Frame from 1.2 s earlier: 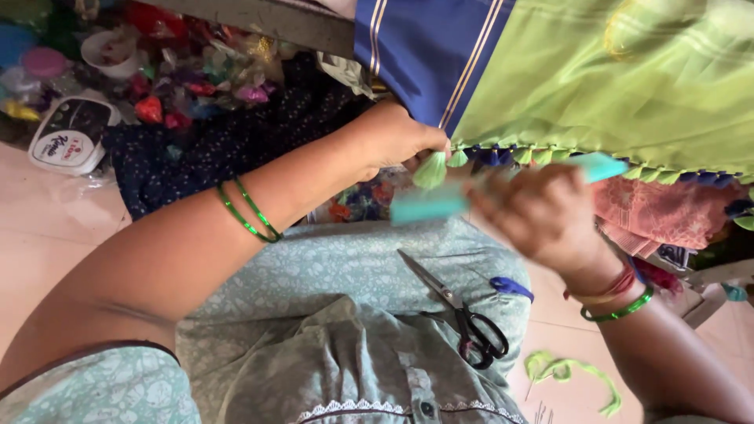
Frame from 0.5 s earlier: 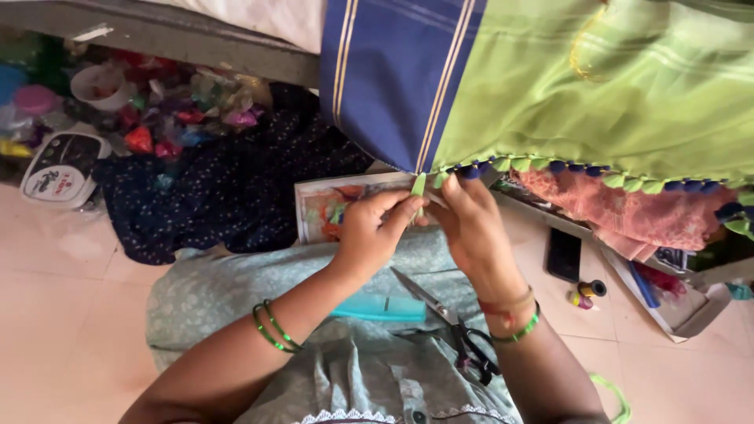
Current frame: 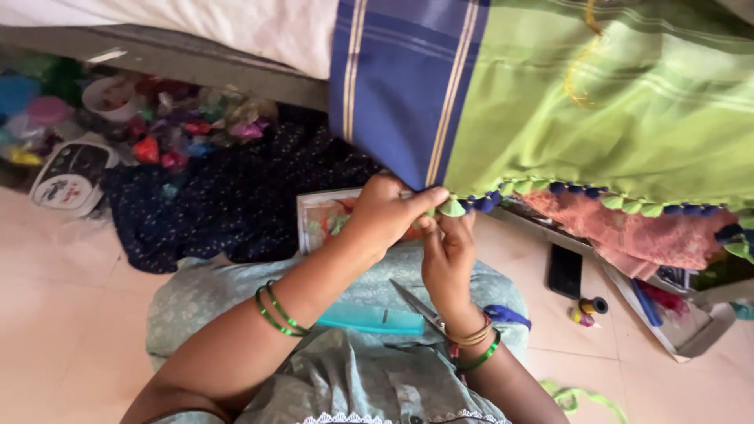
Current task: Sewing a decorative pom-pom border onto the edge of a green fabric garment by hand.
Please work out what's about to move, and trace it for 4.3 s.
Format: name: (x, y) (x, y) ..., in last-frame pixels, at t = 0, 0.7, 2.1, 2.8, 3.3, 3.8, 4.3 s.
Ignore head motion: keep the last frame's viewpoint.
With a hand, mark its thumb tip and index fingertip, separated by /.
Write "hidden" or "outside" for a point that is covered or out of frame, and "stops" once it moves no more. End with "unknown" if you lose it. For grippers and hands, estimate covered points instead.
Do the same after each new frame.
green saree with blue border: (548, 104) (557, 113) (550, 114) (541, 115) (526, 129) (515, 133) (512, 132)
left hand: (439, 190)/(438, 193) (435, 216)/(435, 221) (416, 210)/(420, 208) (416, 200)/(424, 208) (422, 207)/(431, 213) (404, 195)/(414, 197) (412, 202)/(422, 207)
right hand: (425, 219)/(423, 217) (439, 226)/(425, 227) (590, 93)/(578, 94) (426, 286)/(418, 272) (451, 246)/(452, 238) (525, 271)/(511, 244) (489, 253)/(480, 237)

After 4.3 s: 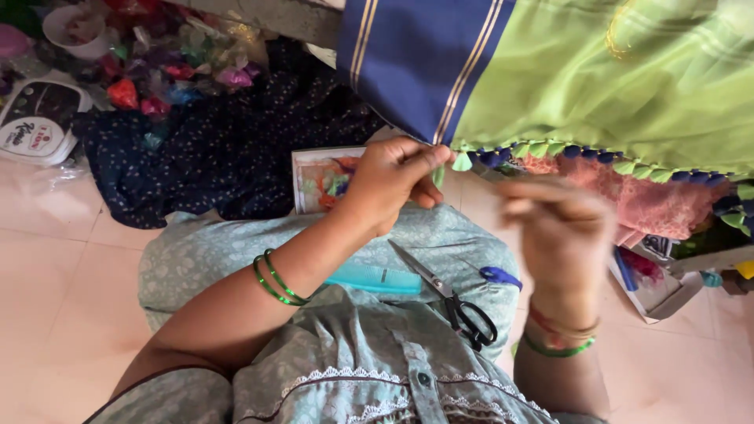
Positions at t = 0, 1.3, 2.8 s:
green saree with blue border: (560, 77) (575, 55) (572, 73)
light green thread tassel: (438, 175) (425, 188) (422, 165)
left hand: (440, 152)/(449, 158) (440, 168)/(445, 167) (435, 169)/(438, 167)
right hand: (522, 207)/(517, 188) (469, 133)/(461, 125) (477, 193)/(470, 183)

